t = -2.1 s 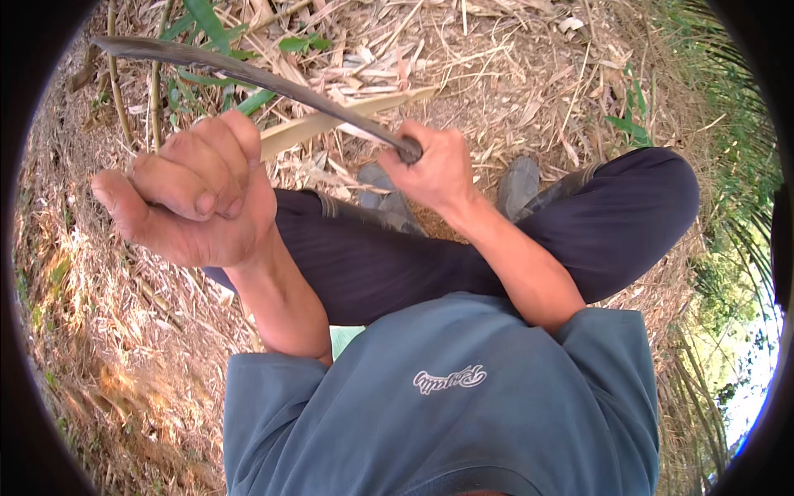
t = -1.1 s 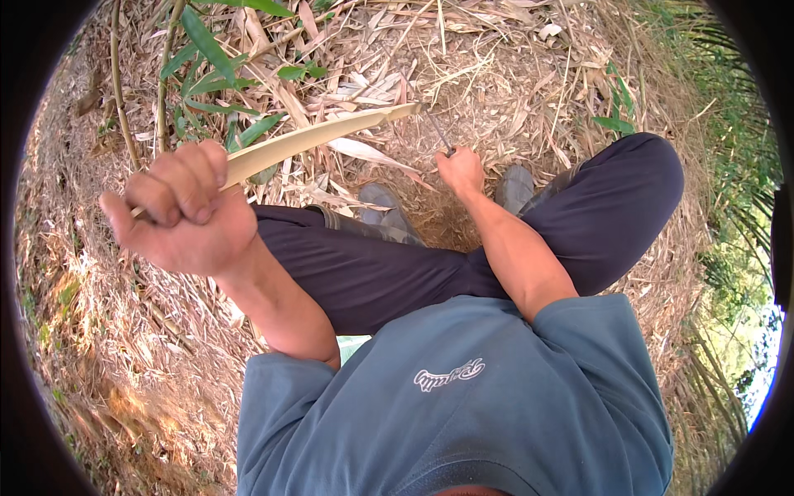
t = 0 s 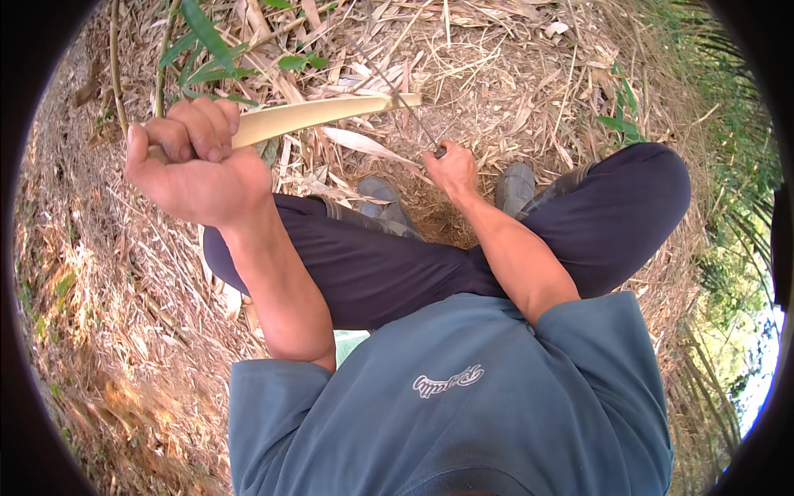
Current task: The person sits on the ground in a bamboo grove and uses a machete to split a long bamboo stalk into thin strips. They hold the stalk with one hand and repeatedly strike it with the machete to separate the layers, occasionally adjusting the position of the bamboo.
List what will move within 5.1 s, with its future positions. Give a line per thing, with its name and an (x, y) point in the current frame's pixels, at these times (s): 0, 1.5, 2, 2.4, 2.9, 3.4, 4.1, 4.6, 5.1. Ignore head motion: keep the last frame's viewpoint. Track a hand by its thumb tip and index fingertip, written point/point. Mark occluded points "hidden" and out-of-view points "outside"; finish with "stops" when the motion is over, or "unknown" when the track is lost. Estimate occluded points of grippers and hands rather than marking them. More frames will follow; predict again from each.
machete with wooden handle: (412, 114) (466, 30) outside outside outside (476, 25) (406, 48) (414, 77) (397, 95)
long pale bamboo strip: (310, 113) hidden (153, 163) (141, 171) (140, 185) (151, 164) (268, 77) (301, 96) (294, 88)
left hand: (132, 131)/(179, 160) (52, 191)/(81, 173) (44, 226)/(74, 216) (41, 227)/(74, 217) (45, 238)/(81, 230) (34, 209)/(75, 202) (136, 51)/(173, 77) (153, 112)/(196, 144) (154, 91)/(182, 118)
right hand: (430, 155)/(442, 152) (518, 72)/(533, 71) outside (568, 19)/(590, 19) (568, 3)/(576, 3) (526, 49)/(544, 55) (440, 111)/(450, 110) (432, 124)/(442, 136) (408, 123)/(420, 127)

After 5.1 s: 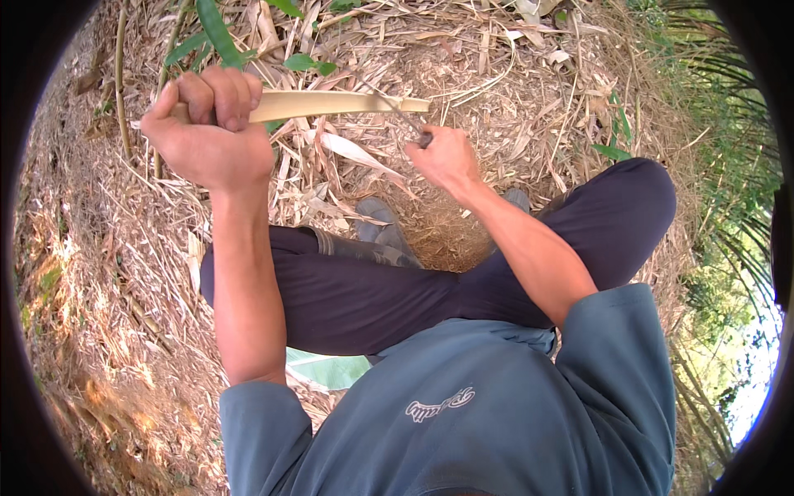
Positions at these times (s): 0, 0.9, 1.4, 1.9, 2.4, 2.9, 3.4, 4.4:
machete with wooden handle: (404, 117) (443, 118) (434, 120) (407, 100) (398, 99) (417, 87) (444, 120) (421, 103)
long pale bamboo strip: (318, 103) (339, 83) (334, 71) (314, 82) (342, 75) (365, 58) (364, 54) (344, 51)
left hand: (167, 85)/(195, 119) (195, 30)/(215, 72) outside/(222, 40) (151, 66)/(208, 69) (170, 32)/(223, 42) outside outside outside
right hand: (414, 145)/(424, 150) (446, 160)/(456, 170) (438, 176)/(449, 184) (413, 153)/(423, 161) (408, 151)/(414, 160) (419, 141)/(427, 147) (447, 166)/(460, 171) (429, 156)/(440, 159)

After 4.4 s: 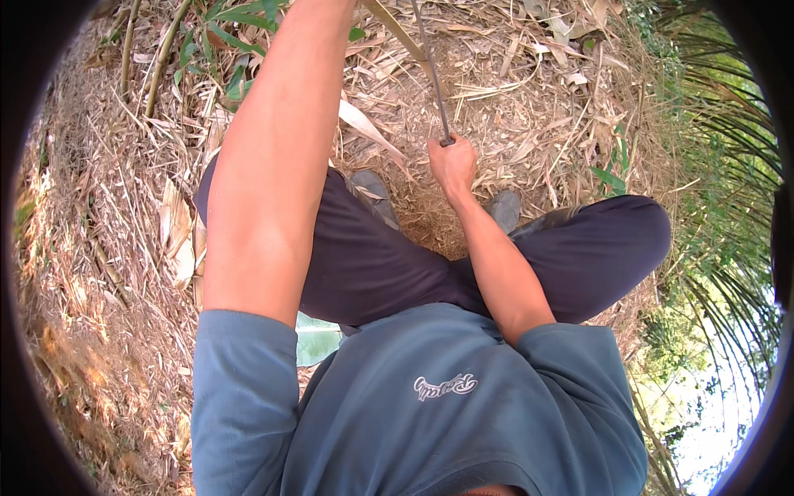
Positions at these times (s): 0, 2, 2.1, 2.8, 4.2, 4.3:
machete with wooden handle: (437, 89) (453, 123) (446, 118) (516, 26) (501, 23) (494, 25)
long pale bamboo strip: (386, 17) (408, 19) (389, 5) outside (397, 18) (391, 25)
right hand: (434, 142)/(442, 147) (446, 169)/(455, 176) (438, 162)/(445, 171) (483, 72)/(479, 90) (473, 78)/(473, 98) (474, 80)/(477, 99)

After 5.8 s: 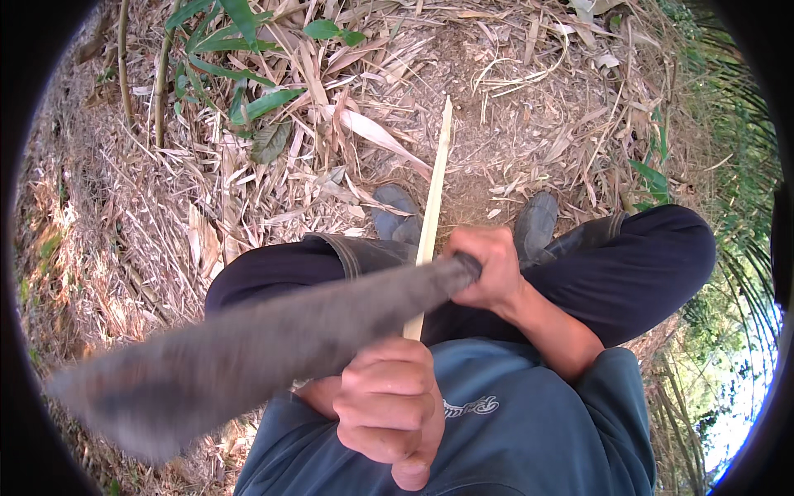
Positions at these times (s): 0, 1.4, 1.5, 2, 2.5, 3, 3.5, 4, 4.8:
machete with wooden handle: (354, 310) (442, 144) (426, 126) (373, 140) (459, 127) (341, 156) (431, 128) (434, 110) (467, 146)
long pale bamboo strip: (432, 217) (437, 235) (438, 230) (441, 234) (429, 235) (359, 212) (387, 187) (351, 148) (390, 18)
left hand: (418, 459)/(400, 425) (415, 443)/(396, 407) (412, 437)/(388, 402) (392, 421)/(379, 390) (339, 402)/(342, 375) (185, 336)/(243, 336) (166, 320)/(233, 322) (117, 223)/(164, 248) unknown
right hand: (436, 267)/(453, 254) (455, 180)/(463, 184) (455, 176)/(466, 181) (444, 181)/(454, 180) (463, 167)/(470, 174) (413, 187)/(424, 185) (436, 166)/(445, 170) (447, 160)/(455, 168) (458, 176)/(468, 183)

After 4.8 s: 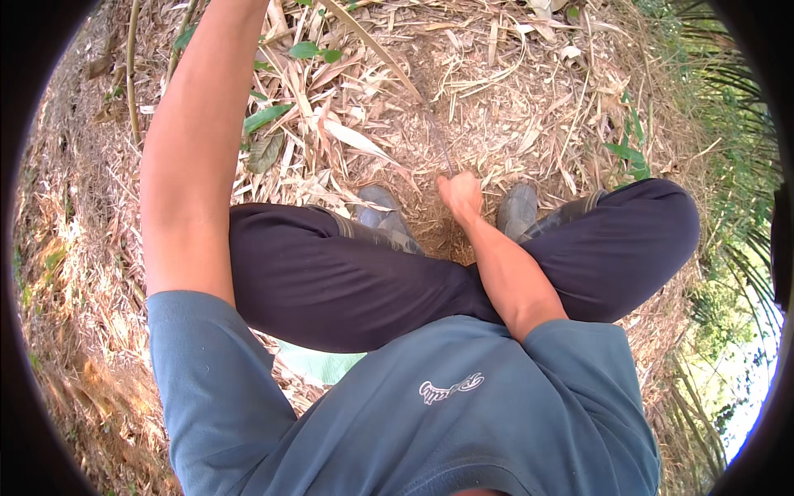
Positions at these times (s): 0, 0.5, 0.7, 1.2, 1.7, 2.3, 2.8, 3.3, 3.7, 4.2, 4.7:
machete with wooden handle: (443, 146) (437, 129) (439, 128) (432, 114) outside outside outside outside outside (323, 6) (251, 147)
long pale bamboo strip: (363, 35) (320, 36) (301, 58) (277, 81) (217, 32) outside (522, 27) (524, 16) outside (143, 61) outside
right hand: (435, 174)/(447, 181) (437, 176)/(450, 186) (439, 173)/(449, 189) (427, 159)/(436, 171) (409, 46)/(434, 29) outside outside outside/(540, 3) (550, 13)/(536, 18) (425, 42)/(445, 47) (321, 98)/(338, 79)

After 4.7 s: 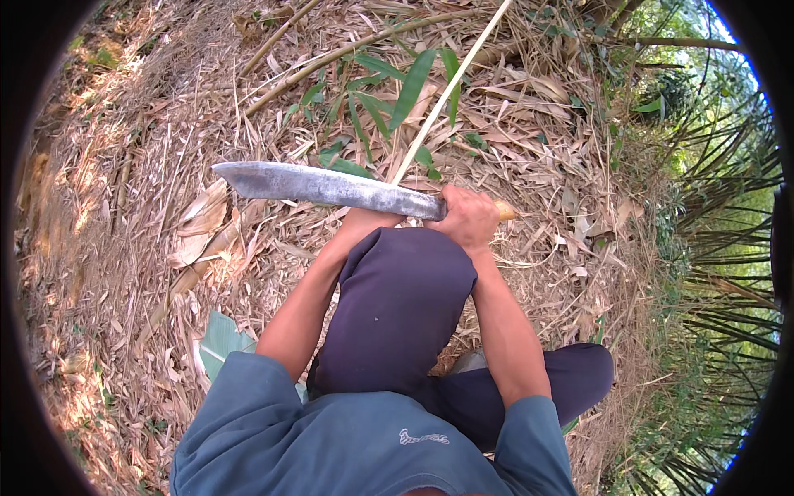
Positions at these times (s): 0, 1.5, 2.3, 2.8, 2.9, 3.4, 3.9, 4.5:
machete with wooden handle: (360, 192) (379, 213) (414, 174) (401, 184) (396, 184) (491, 151) (457, 124) (384, 183)
long pale bamboo strip: (447, 94) (449, 133) (386, 236) (366, 238) (363, 240) (229, 343) (410, 84) (499, 99)
left hand: (405, 211)/(403, 200) (377, 249)/(377, 236) (326, 349)/(323, 347) (306, 376)/(304, 374) (307, 380)/(304, 379) (249, 450)/(242, 452) (372, 187)/(364, 197) (418, 199)/(419, 176)
right hand: (428, 206)/(447, 204) (456, 204)/(465, 208) (471, 217)/(477, 220) (472, 206)/(475, 208) (469, 205)/(472, 206) (503, 201)/(509, 211) (490, 188)/(495, 198) (444, 199)/(466, 201)

